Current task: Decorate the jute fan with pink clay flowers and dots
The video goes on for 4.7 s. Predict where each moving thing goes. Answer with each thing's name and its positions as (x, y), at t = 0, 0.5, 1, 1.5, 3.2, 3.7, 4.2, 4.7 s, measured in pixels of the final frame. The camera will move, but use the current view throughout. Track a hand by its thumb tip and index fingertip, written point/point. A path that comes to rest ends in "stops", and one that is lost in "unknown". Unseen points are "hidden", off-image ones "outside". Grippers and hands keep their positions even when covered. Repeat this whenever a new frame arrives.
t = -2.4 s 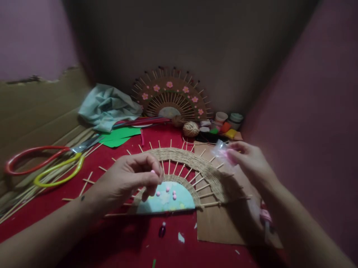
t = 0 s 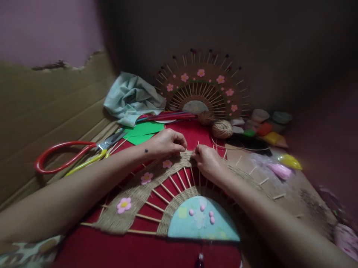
left hand: (183, 150)/(185, 151) (184, 152)/(187, 153) (185, 154)/(188, 155) (185, 154)/(188, 155) (188, 155)/(191, 157) (189, 156)/(191, 155) (178, 142)/(179, 145) (179, 143)/(179, 146)
right hand: (194, 154)/(193, 157) (194, 156)/(192, 159) (199, 156)/(196, 158) (200, 150)/(200, 155) unknown

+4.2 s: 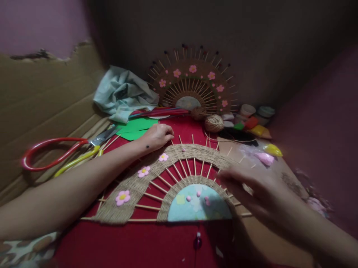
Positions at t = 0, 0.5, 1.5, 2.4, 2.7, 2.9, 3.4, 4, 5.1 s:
small pink clay ball: (208, 203) (208, 203) (208, 203) (208, 203) (208, 203) (208, 203) (208, 203) (211, 203) (209, 179)
left hand: (173, 137)/(174, 139) (174, 138)/(174, 141) (174, 137)/(173, 140) (174, 137)/(173, 140) (174, 138)/(174, 140) (174, 138)/(174, 140) (175, 137)/(173, 139) (174, 137)/(174, 140) (200, 167)/(199, 167)
right hand: (215, 174)/(208, 178) (185, 151)/(181, 151) (188, 153)/(183, 153) (187, 150)/(183, 152) (186, 149)/(184, 152) (188, 149)/(185, 151) (210, 172)/(210, 177) (214, 202)/(215, 211) (207, 178)/(212, 182)

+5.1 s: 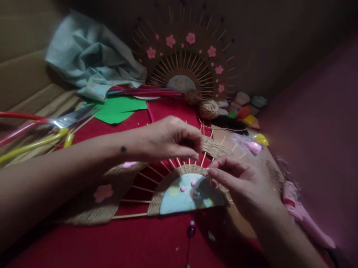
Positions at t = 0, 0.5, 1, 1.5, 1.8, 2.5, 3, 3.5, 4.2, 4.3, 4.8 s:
small pink clay ball: (208, 170) (183, 139) stops
small pink clay ball: hidden hidden hidden hidden hidden (186, 125) (184, 137) stops
left hand: (198, 157)/(197, 157) (162, 122)/(161, 123) (163, 123)/(163, 124) (163, 123)/(162, 124) (174, 122)/(173, 123) (186, 124)/(181, 132) (172, 119)/(168, 127) stops
right hand: (206, 169)/(210, 173) (184, 140)/(183, 140) (183, 139)/(178, 139) (187, 137)/(181, 136) (188, 128)/(186, 123) (188, 126)/(185, 129) (186, 137)/(184, 139) (189, 139)/(184, 141) (195, 136)/(189, 138) (199, 141)/(194, 143) (197, 177)/(194, 184)

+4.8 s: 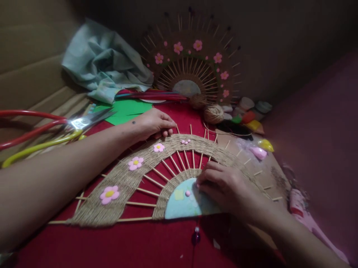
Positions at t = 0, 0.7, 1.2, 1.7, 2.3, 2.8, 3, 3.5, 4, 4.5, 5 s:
small pink clay ball: (198, 186) (185, 137) stops
small pink clay ball: (188, 193) (188, 193) (188, 193) (188, 193) (187, 184) (183, 137) stops
left hand: (177, 125)/(174, 131) (177, 126)/(175, 131) (178, 126)/(175, 131) (177, 126)/(176, 131) (178, 127)/(176, 131) (177, 126)/(175, 131) (177, 126)/(175, 131) (178, 127)/(175, 131) (177, 126)/(175, 131) (177, 122)/(174, 128) (174, 112)/(174, 115)
right hand: (202, 182)/(199, 188) (187, 136)/(183, 138) (192, 138)/(182, 141) (196, 136)/(187, 137) (191, 178)/(188, 184) (184, 135)/(181, 137) (185, 135)/(182, 138) (185, 138)/(181, 142) (186, 138)/(180, 142) (188, 129)/(184, 131) (175, 129)/(180, 125)

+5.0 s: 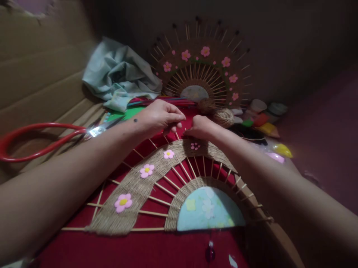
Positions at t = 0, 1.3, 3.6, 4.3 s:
woven jute fan with blue center: (200, 175) (205, 181) hidden (208, 189)
left hand: (184, 119)/(184, 122) (170, 113)/(186, 134) unknown
right hand: (184, 134)/(190, 131) (187, 124)/(186, 131) (199, 150)/(197, 151) (201, 148)/(195, 151)

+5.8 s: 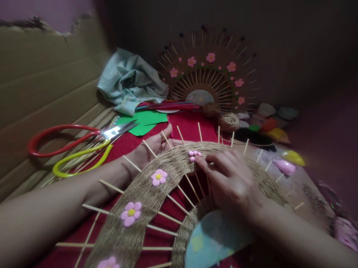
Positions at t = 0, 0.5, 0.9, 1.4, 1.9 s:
right hand: (206, 168)/(196, 158) (199, 172)/(191, 158) (204, 170)/(194, 158) (199, 162)/(194, 155) (203, 161)/(196, 152)

